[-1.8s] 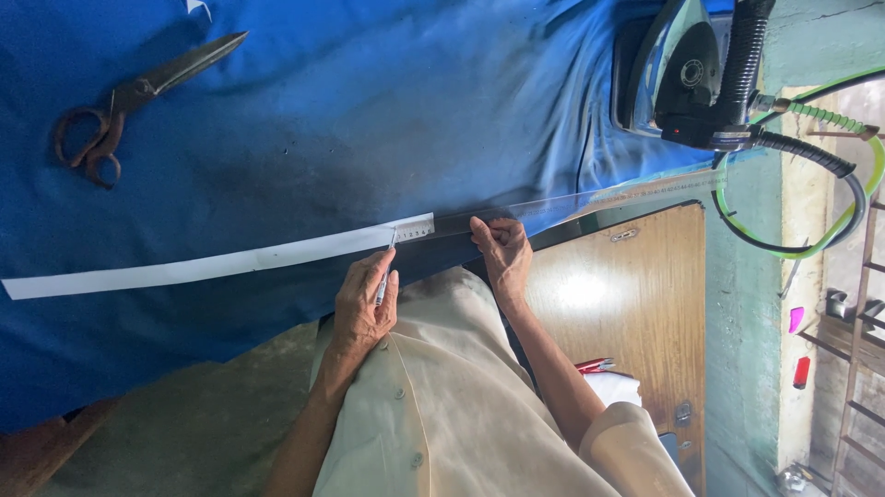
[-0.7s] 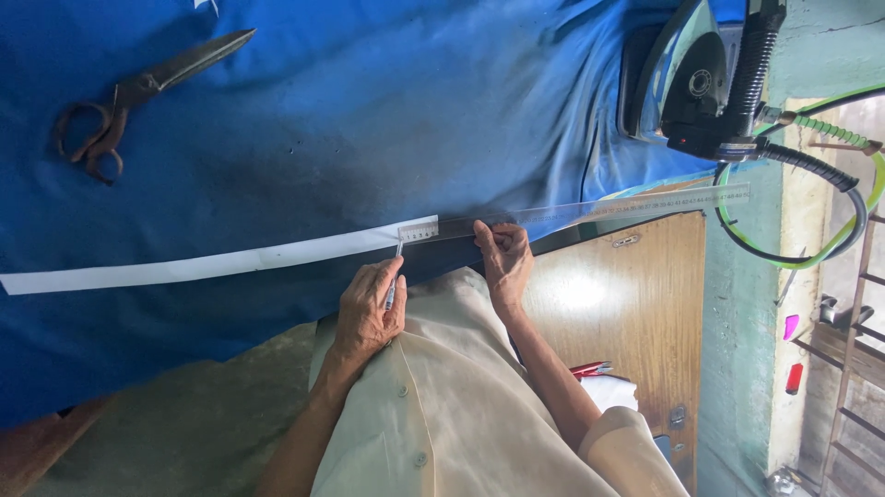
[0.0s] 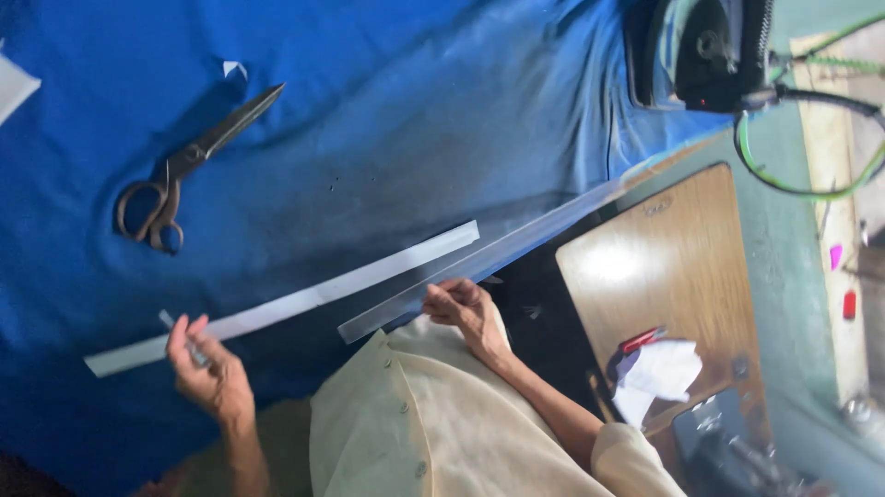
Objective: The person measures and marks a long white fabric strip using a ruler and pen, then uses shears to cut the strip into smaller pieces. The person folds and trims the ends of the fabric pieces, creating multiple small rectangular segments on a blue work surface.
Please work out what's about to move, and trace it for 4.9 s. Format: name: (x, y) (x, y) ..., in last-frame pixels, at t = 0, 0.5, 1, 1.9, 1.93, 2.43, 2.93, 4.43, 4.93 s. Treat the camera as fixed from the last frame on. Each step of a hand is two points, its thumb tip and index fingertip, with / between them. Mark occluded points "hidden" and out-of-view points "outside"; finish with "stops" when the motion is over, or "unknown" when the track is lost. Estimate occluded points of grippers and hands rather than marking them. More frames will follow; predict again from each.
clear plastic ruler: (498, 254) (342, 297) (321, 298) (330, 297) (331, 296) (332, 293) (326, 293) hidden hidden
silver pen: (184, 340) (110, 379) (105, 371) (107, 362) (107, 362) (107, 358) (111, 372) hidden hidden
left hand: (194, 336)/(181, 320) (121, 379)/(118, 366) (109, 371)/(115, 359) (122, 358)/(118, 351) (121, 359)/(118, 351) (120, 356)/(119, 346) (121, 368)/(119, 354) outside outside
right hand: (432, 290)/(431, 294) (281, 317)/(291, 315) (266, 316)/(277, 321) (277, 315)/(287, 313) (277, 315)/(286, 313) (277, 313)/(285, 313) (281, 309)/(288, 310) unknown

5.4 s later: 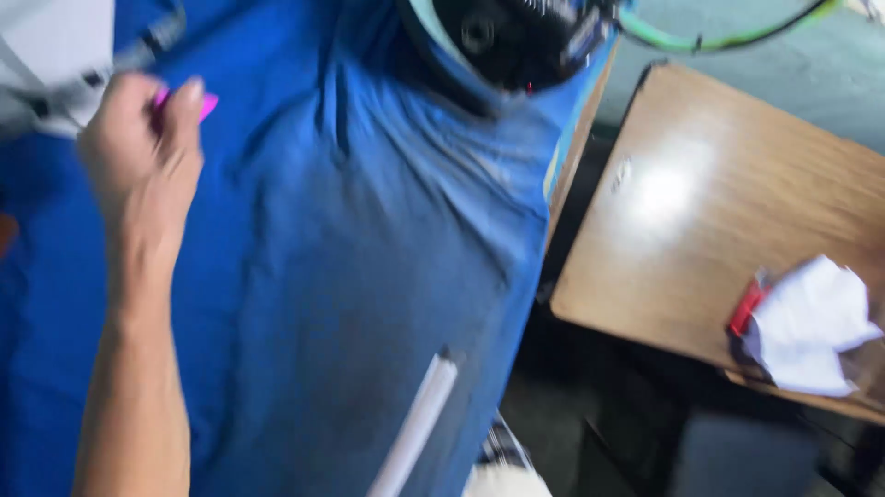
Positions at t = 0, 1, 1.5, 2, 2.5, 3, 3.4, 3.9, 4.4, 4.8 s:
clear plastic ruler: hidden outside outside outside outside (388, 485) outside outside outside outside
pink tailor's chalk: (191, 105) outside outside outside outside outside outside outside outside outside
left hand: (185, 82)/(163, 125) outside outside outside outside outside outside outside outside outside

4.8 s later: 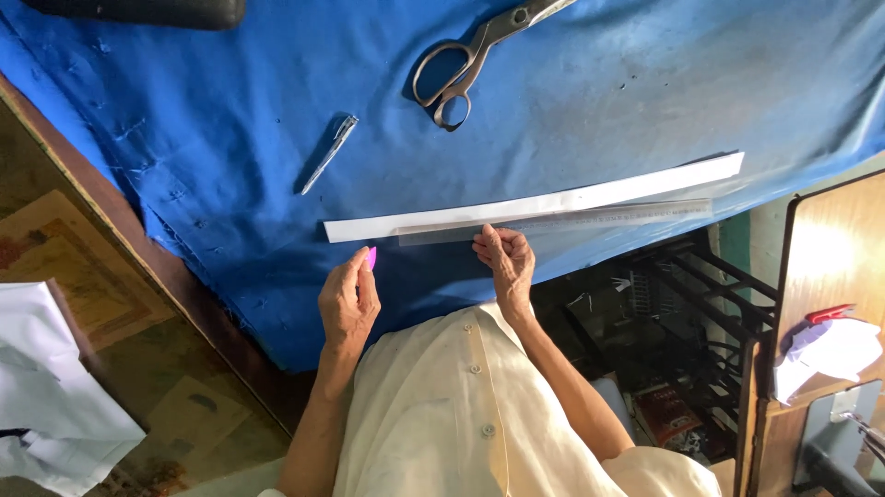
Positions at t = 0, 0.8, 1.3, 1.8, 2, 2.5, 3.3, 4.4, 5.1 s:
clear plastic ruler: (556, 221) (557, 217) (565, 217) (841, 100) (851, 59) outside outside stops
large tailor's shears: (509, 22) (509, 22) (509, 22) (509, 22) (509, 22) (508, 20) (428, 128) (408, 303) (407, 296)
pink tailor's chalk: (371, 257) (391, 240) (395, 240) (617, 98) (706, 52) (704, 46) stops
left hand: (366, 262)/(368, 248) (389, 248)/(389, 235) (392, 242)/(396, 232) (617, 94)/(617, 84) (696, 44)/(687, 28) (488, 73)/(506, 47) (441, 194)/(413, 211) (428, 350)/(428, 363) (428, 343)/(432, 361)
right hand: (486, 224)/(489, 234) (486, 219)/(488, 230) (492, 222)/(493, 234) (755, 236)/(769, 222) (834, 199)/(824, 191) (737, 25)/(726, 23) (519, 88)/(526, 56) (446, 223)/(455, 206) (448, 227)/(455, 204)

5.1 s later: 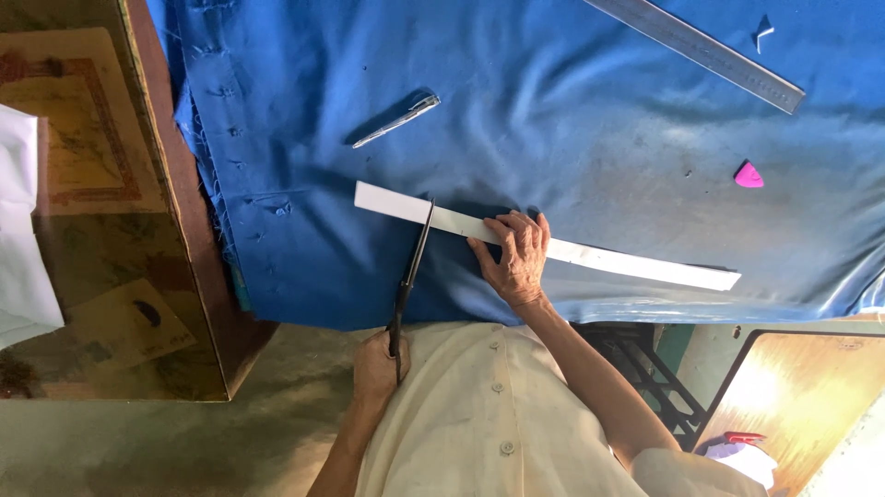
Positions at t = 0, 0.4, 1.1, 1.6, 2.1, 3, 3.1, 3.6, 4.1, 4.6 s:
large tailor's shears: (405, 287) (316, 219) (311, 203) stops
long white fabric strip: (548, 248) (583, 254) stops
short white fabric piece: hidden (394, 193) (415, 287) (498, 277) (621, 271) (584, 313) (577, 313) (552, 289) (609, 307) (724, 344)
white fabric offcut: hidden hidden hidden (468, 290) (336, 163) hidden hidden hidden hidden hidden
left hand: (400, 340)/(396, 359) (344, 264)/(330, 296) (389, 279)/(393, 285) (453, 288)/(454, 297) (310, 199)/(326, 226) (328, 55)/(325, 41) (407, 119)/(391, 99) (403, 149)/(393, 145) (602, 328)/(607, 315) (708, 360)/(701, 355)
right hand: (469, 238)/(487, 220) (440, 214)/(443, 201) (433, 296)/(432, 291) (493, 296)/(525, 255) (640, 290)/(585, 298) (585, 317)/(591, 313) (579, 309)/(577, 309) (562, 295)/(560, 296) (601, 306)/(588, 300) (742, 355)/(738, 299)

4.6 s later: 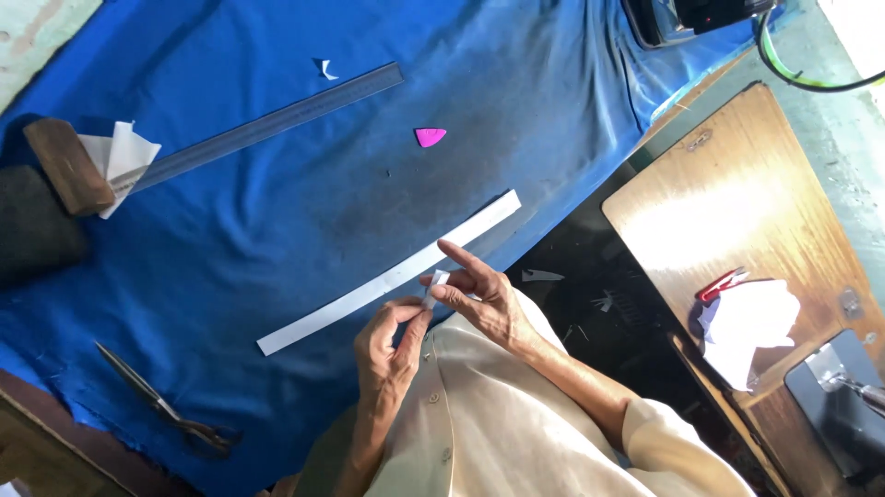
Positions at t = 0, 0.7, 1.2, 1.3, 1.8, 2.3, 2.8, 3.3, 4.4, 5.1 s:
large tailor's shears: (163, 405) (163, 405) (163, 405) (163, 405) (163, 405) (163, 405) (163, 405) (163, 405) (155, 407) (260, 381)
short white fabric piece: (434, 290) (414, 318) (414, 340) (408, 342) (414, 340) (399, 341) (390, 331) (401, 326) (394, 319) (398, 314)
left hand: (426, 314)/(425, 313) (404, 335)/(406, 334) (406, 351)/(402, 351) (404, 352)/(401, 351) (407, 360)/(405, 365) (382, 363)/(392, 360) (386, 350)/(390, 347) (397, 341)/(399, 340) (189, 421)/(169, 422) unknown
right hand: (439, 292)/(436, 242) (413, 324)/(404, 295) (415, 342)/(404, 329) (419, 331)/(401, 323) (409, 349)/(402, 350) (397, 341)/(384, 333) (389, 337)/(382, 333) (401, 329)/(390, 318) (394, 315)/(383, 307) (397, 309)/(387, 299)

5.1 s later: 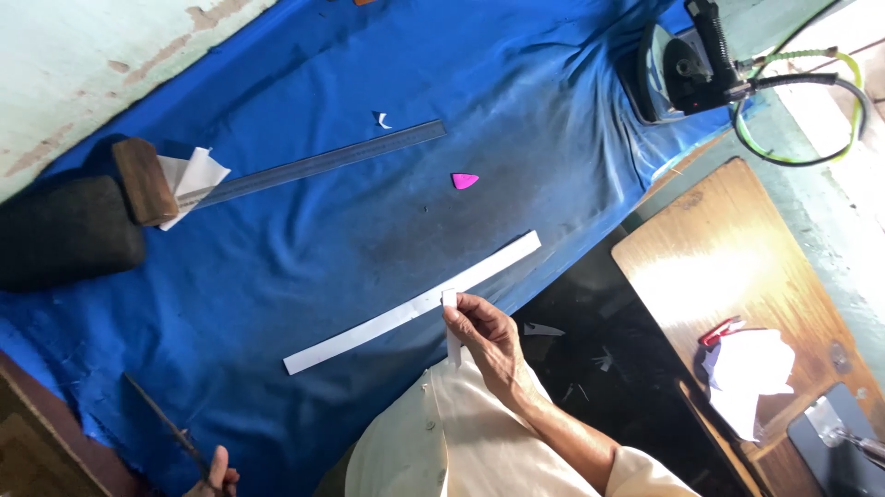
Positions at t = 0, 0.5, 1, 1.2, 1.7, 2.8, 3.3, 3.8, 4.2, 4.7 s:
large tailor's shears: (294, 394) (390, 373) (396, 358) (394, 359) (395, 361) (393, 358) (391, 353) (390, 349) (391, 341) (388, 339)
short white fabric piece: (451, 320) (436, 312) (417, 326) (411, 334) (414, 336) (421, 334) (420, 328) (416, 314) (413, 304) (407, 302)
right hand: (452, 314)/(440, 307) (437, 309)/(427, 300) (419, 323)/(409, 308) (416, 331)/(407, 315) (415, 334)/(404, 317) (417, 327)/(403, 314) (417, 323)/(406, 313) (420, 316)/(408, 301) (420, 310)/(409, 295) (414, 309)/(405, 301)

